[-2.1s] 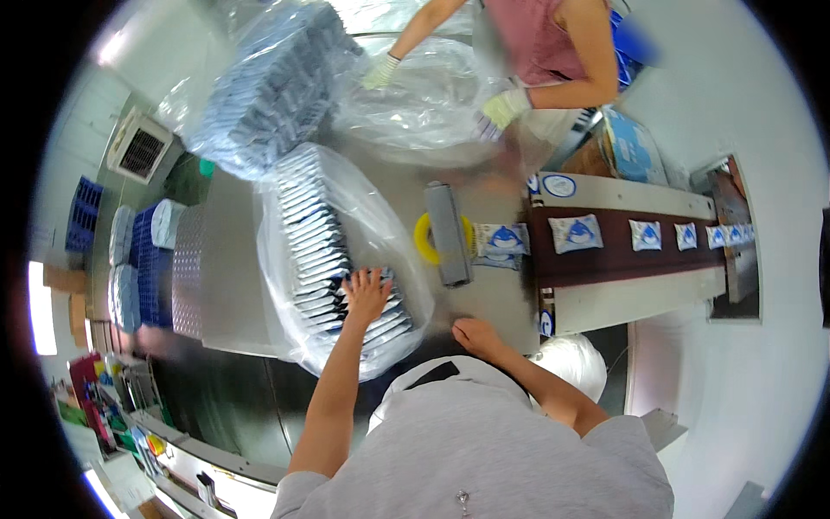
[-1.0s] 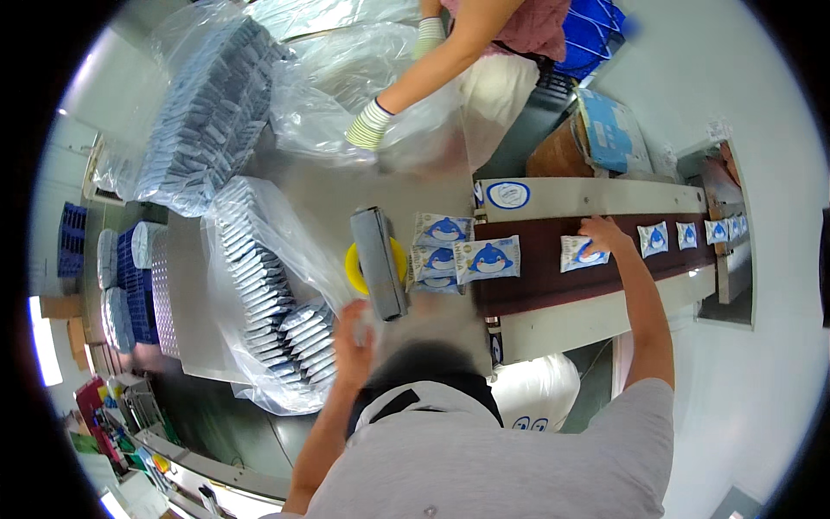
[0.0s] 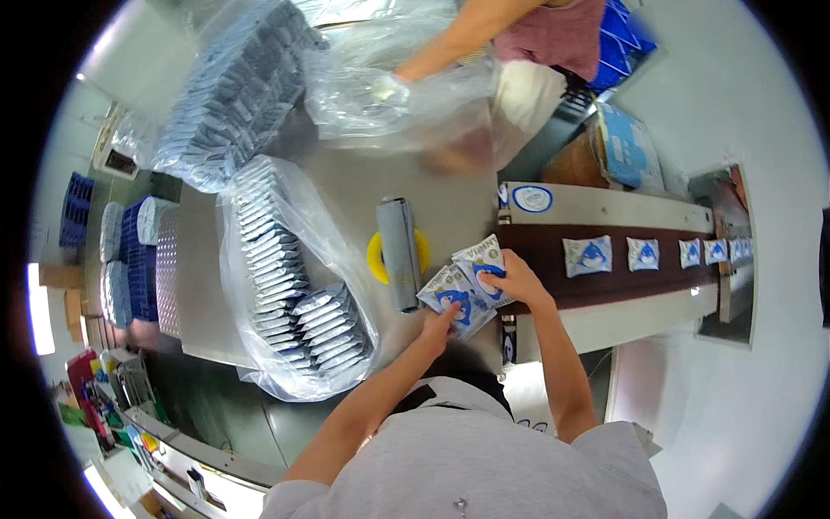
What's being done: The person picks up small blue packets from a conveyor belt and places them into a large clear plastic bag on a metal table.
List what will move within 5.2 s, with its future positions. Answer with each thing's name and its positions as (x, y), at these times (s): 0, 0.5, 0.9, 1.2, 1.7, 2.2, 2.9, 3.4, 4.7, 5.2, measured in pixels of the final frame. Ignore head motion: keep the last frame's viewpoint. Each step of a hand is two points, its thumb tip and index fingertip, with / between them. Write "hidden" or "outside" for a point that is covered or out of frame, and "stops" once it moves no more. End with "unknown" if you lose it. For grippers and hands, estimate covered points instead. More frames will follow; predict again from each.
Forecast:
bunch of blue and white packets: (469, 285) (494, 339) (462, 349) (464, 349) (388, 307) (315, 272) (314, 273) (314, 273) (314, 273) hidden
bunch of blue and white packets: hidden hidden hidden hidden hidden hidden (586, 266) (555, 260) (323, 291) (290, 238)
left hand: (462, 303)/(455, 298) (472, 341)/(466, 319) (435, 312)/(452, 311) (366, 319)/(369, 311) (338, 327)/(323, 307) (271, 321)/(262, 312) (269, 308)/(259, 292) (381, 342)/(389, 333) (326, 278)/(314, 259) (333, 276)/(318, 260)
right hand: (483, 279)/(493, 263) (516, 344)/(515, 323) (456, 370)/(507, 312) (466, 363)/(484, 332) (403, 334)/(403, 297) (326, 291)/(307, 257) (347, 332)/(345, 313) (557, 257)/(551, 233) (368, 311)/(360, 269) (315, 237)/(298, 218)

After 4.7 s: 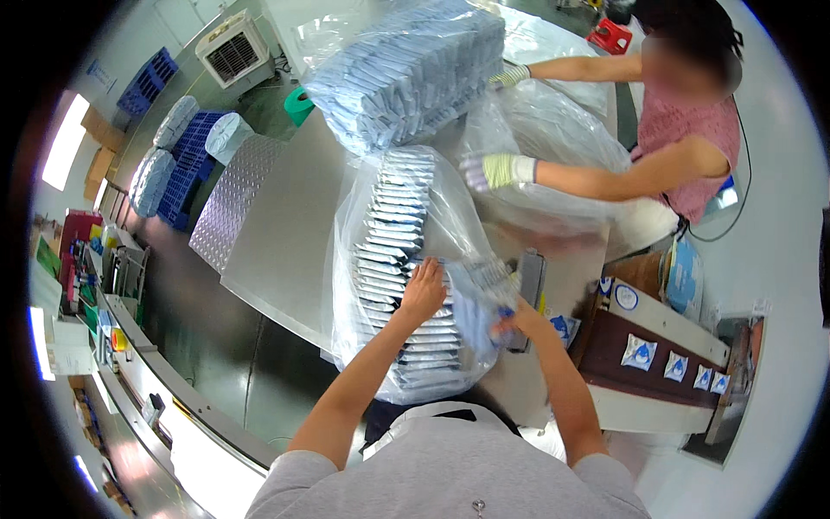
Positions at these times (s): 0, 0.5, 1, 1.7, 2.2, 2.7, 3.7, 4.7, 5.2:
large clear plastic bag: (415, 275) (415, 275) (415, 275) (415, 275) (415, 275) (415, 275) (415, 275) (415, 275) (431, 264)
bunch of blue and white packets: (480, 305) (435, 241) (442, 249) (447, 245) (447, 245) (447, 245) (447, 245) hidden hidden
bunch of blue and white packets: hidden hidden (695, 369) (695, 369) (657, 357) (594, 330) (639, 394) (460, 221) (451, 186)
left hand: (440, 291)/(436, 269) (448, 292)/(439, 272) (450, 314)/(441, 282) (438, 331)/(433, 300) (428, 330)/(425, 300) (533, 373)/(532, 369) (546, 355)/(537, 329) (456, 193)/(478, 174) (481, 178)/(487, 176)
right hand: (493, 336)/(489, 298) (445, 251)/(439, 227) (426, 267)/(437, 232) (499, 393)/(502, 393) (629, 354)/(634, 336) (558, 329)/(560, 304) (565, 356)/(573, 334) (464, 275)/(464, 243) (465, 224)/(451, 185)

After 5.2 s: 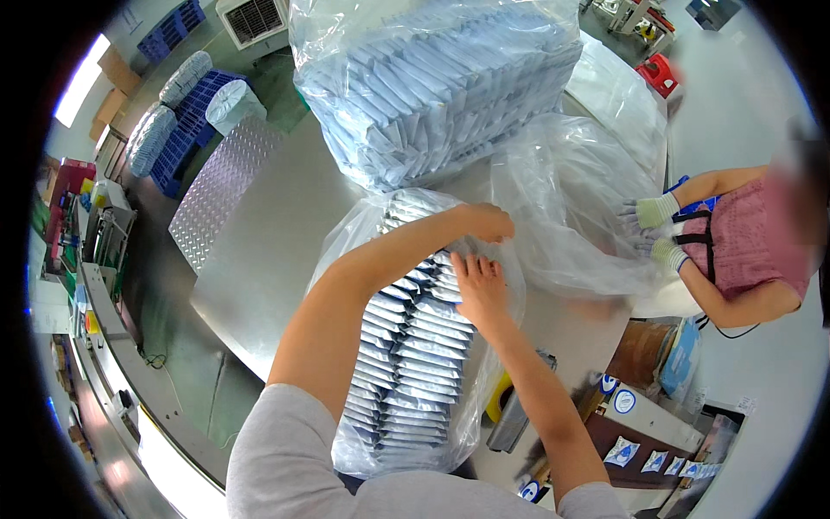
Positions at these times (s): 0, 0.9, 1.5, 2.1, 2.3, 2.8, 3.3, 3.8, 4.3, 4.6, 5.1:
large clear plastic bag: (418, 331) (401, 328) (402, 342) (402, 342) (402, 342) (402, 342) (402, 342) (402, 342) (403, 334) (420, 326) (426, 323)
bunch of blue and white packets: (460, 279) (442, 283) (461, 300) hidden hidden hidden hidden hidden hidden hidden hidden
bunch of blue and white packets: hidden hidden (680, 467) (638, 444) (620, 433) (638, 445) (549, 409) (517, 463) (507, 405) (495, 225) (466, 235)
left hand: (495, 241)/(502, 239) (494, 224)/(506, 221) (460, 301)/(481, 271) (501, 476)/(511, 468) (489, 477)/(497, 468) (508, 480)/(510, 471) (538, 421)/(532, 421) (502, 493)/(492, 488) (458, 226)/(494, 198) (481, 206)/(495, 198) (515, 208)/(525, 197)
right hand: (465, 300)/(459, 255) (402, 292)/(424, 255) (429, 425)/(430, 407) (638, 455)/(641, 451) (643, 455)/(646, 448) (637, 446)/(645, 431) (561, 423)/(558, 391) (508, 476)/(539, 455) (497, 436)/(494, 391) (472, 257)/(516, 226) (478, 242)/(475, 211)

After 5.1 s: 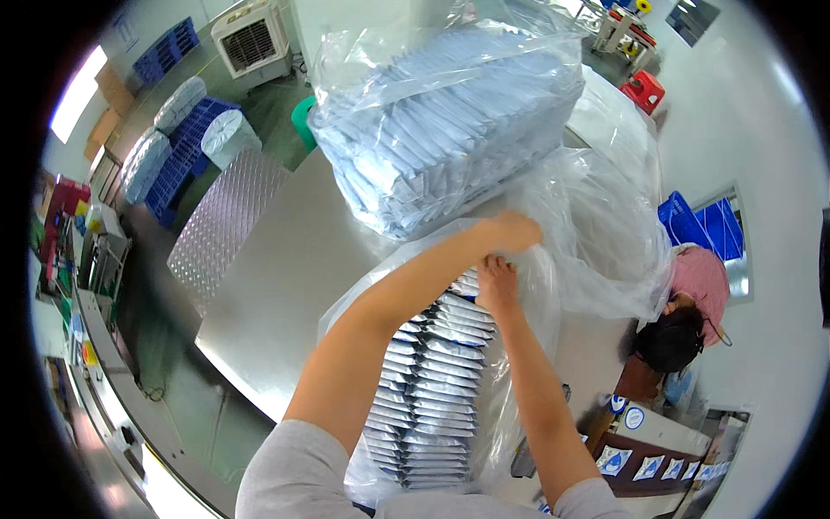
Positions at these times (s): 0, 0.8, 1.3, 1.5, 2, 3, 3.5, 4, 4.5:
large clear plastic bag: (438, 363) (412, 357) (402, 343) (368, 332) (386, 339) (399, 344) (430, 382) (417, 407) (400, 382)
bunch of blue and white packets: (477, 282) (455, 283) (477, 293) (477, 293) (477, 293) (477, 293) (477, 293) (477, 293) hidden
bunch of blue and white packets: hidden hidden (674, 474) (674, 474) (633, 466) (535, 501) (418, 475) (372, 498) (374, 502)
left hand: (524, 254)/(533, 242) (491, 230)/(511, 223) (329, 382)/(289, 349) (256, 380)/(240, 355) (349, 450)/(285, 440) (372, 448)/(301, 448) (368, 514)/(365, 507) outside outside/(313, 512)
right hand: (488, 287)/(486, 258) (446, 274)/(450, 252) (398, 481)/(399, 462) (472, 493)/(475, 485) (629, 459)/(633, 451) (528, 511)/(547, 486) (427, 478)/(435, 438) (374, 499)/(360, 477) outside/(478, 516)

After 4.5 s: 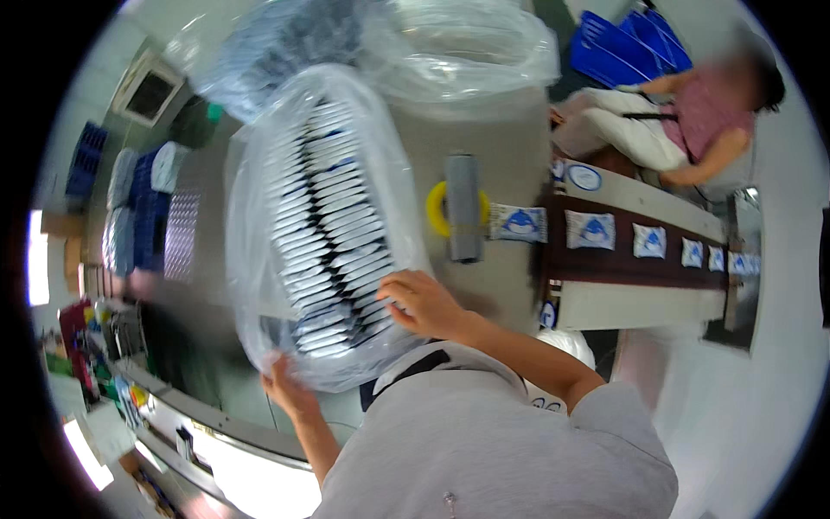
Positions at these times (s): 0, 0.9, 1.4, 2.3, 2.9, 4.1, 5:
bunch of blue and white packets: (693, 253) (648, 244) (530, 220) (331, 293) (295, 308) (314, 303) (314, 303)
bunch of blue and white packets: hidden hidden hidden hidden hidden (701, 254) (622, 217)
left hand: (279, 358)/(272, 354) (267, 371)/(256, 365) (274, 370)/(263, 363) (285, 353)/(285, 352) (280, 352)/(276, 352) (338, 385)/(330, 379) (364, 412)/(362, 410)
right hand: (390, 311)/(383, 298) (647, 250)/(646, 232) (525, 233)/(516, 205) (405, 304)/(383, 229) (319, 333)/(294, 294) (504, 313)/(506, 312) (620, 227)/(618, 211)

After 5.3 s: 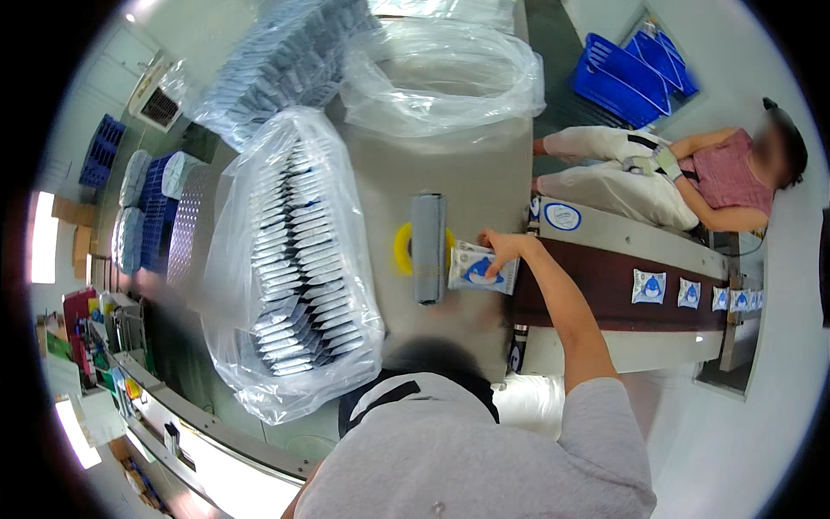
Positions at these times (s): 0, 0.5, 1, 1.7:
bunch of blue and white packets: (482, 267) (455, 354) (244, 287) (225, 306)
left hand: (330, 428)/(332, 428) (349, 431)/(353, 433) (203, 360)/(211, 367) (191, 330)/(174, 311)
right hand: (488, 275)/(481, 241) (488, 369)/(485, 330) (328, 281)/(312, 220) (268, 318)/(256, 275)

